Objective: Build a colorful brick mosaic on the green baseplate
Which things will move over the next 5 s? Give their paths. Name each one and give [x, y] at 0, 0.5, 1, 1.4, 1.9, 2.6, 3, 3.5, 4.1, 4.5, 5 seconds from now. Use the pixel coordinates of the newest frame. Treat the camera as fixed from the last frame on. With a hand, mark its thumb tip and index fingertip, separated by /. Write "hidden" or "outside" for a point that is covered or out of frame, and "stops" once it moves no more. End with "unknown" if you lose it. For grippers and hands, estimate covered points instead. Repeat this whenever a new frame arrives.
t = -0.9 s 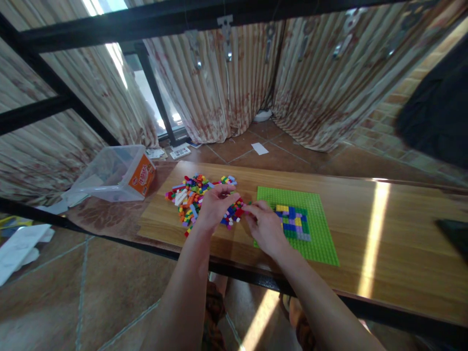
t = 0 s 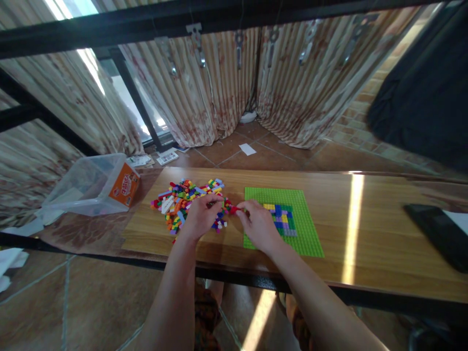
red square brick: [234, 210] [284, 197] [287, 205] [289, 205] [288, 205] [285, 208] [286, 208] [284, 209] [284, 209] [285, 210] [288, 210]
lime green brick: hidden hidden [258, 212] [262, 210] [265, 212] stops
left hand: [223, 204]/[227, 202] [246, 220]/[252, 213] [259, 217]/[263, 211] [263, 214]/[265, 210] [270, 218]/[262, 217] [270, 218]/[261, 219] [268, 216]/[260, 219] [272, 217]/[262, 217] [264, 209]/[262, 216] [264, 210]/[263, 214] [263, 208]/[263, 211]
right hand: [239, 211]/[235, 212] [285, 199]/[282, 196] [290, 207]/[284, 205] [293, 206]/[286, 204] [292, 207]/[286, 205] [288, 209]/[284, 207] [288, 208]/[285, 208] [287, 209]/[283, 210] [287, 210]/[282, 210] [286, 210]/[283, 210] [291, 211]/[286, 210]

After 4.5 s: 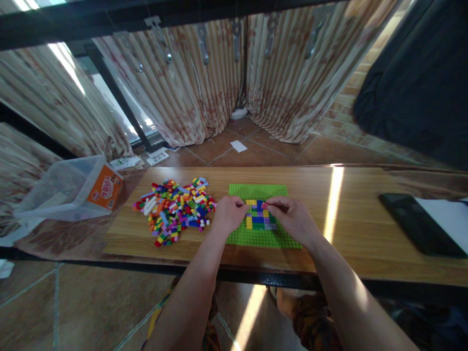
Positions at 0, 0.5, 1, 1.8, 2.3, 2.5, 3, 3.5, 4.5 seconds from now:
red square brick: [265, 206] [268, 206] [259, 209] stops
right hand: [266, 206]/[264, 206] [271, 206]/[267, 206] [263, 210]/[260, 212] [262, 216]/[256, 207] [259, 213]/[254, 208] [259, 213]/[255, 208] [258, 215]/[254, 208] [264, 207]/[261, 208] [262, 206]/[260, 209]

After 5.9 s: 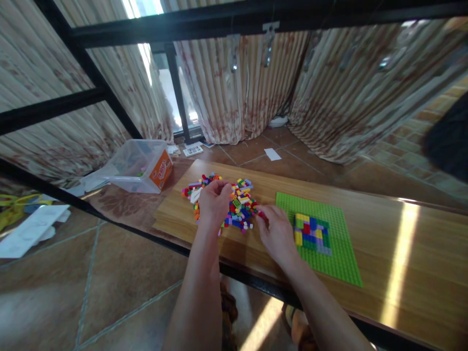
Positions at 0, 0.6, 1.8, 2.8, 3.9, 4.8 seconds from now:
lime green brick: hidden hidden [306, 213] [327, 229] [319, 232] [319, 232]
left hand: [230, 186]/[233, 186] [226, 190]/[228, 190] [296, 218]/[301, 213] [301, 224]/[301, 217] [291, 220]/[291, 213] [223, 204]/[232, 199]
right hand: [259, 217]/[254, 209] [242, 209]/[233, 200] [305, 216]/[298, 210] [328, 230]/[326, 222] [326, 225]/[325, 224] [346, 210]/[343, 213]

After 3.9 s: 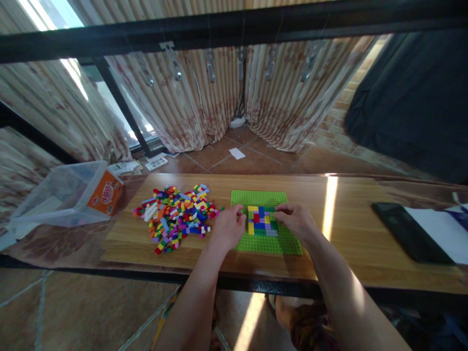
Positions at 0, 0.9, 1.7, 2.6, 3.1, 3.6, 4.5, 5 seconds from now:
red square brick: hidden hidden hidden [190, 217] [198, 204] [247, 214] [285, 200] [267, 216]
left hand: [242, 216]/[243, 209] [177, 217]/[187, 209] [183, 223]/[189, 214] [185, 221]/[190, 219] [199, 206]/[201, 204] [246, 214]/[248, 213] stops
right hand: [272, 212]/[273, 212] [281, 196]/[281, 199] [275, 199]/[277, 201] [274, 200]/[273, 201] [274, 199]/[273, 200] [262, 205]/[260, 203] [281, 206]/[283, 199] [266, 222]/[265, 214]

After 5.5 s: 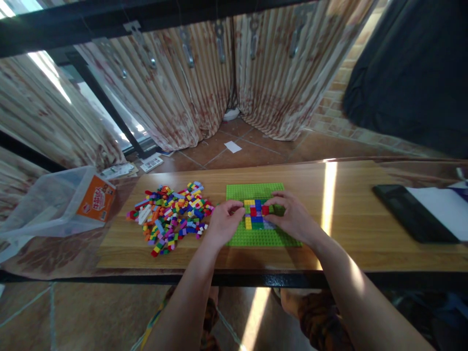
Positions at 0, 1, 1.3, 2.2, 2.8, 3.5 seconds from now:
left hand: [244, 210]/[246, 208] [243, 210]/[247, 207] [258, 220]/[262, 210] [261, 223]/[264, 212] [255, 217]/[257, 204] [252, 211]/[250, 199]
right hand: [266, 215]/[263, 208] [269, 211]/[265, 204] [271, 205]/[270, 204] [268, 206]/[267, 206] [268, 204]/[268, 196] [270, 201]/[264, 199]

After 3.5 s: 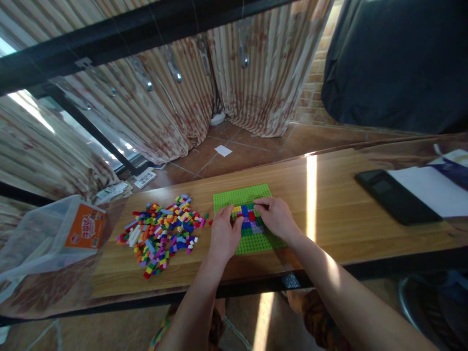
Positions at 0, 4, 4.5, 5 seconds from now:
left hand: [240, 217]/[237, 206] [137, 228]/[132, 219] [140, 234]/[141, 237] [148, 230]/[148, 224]

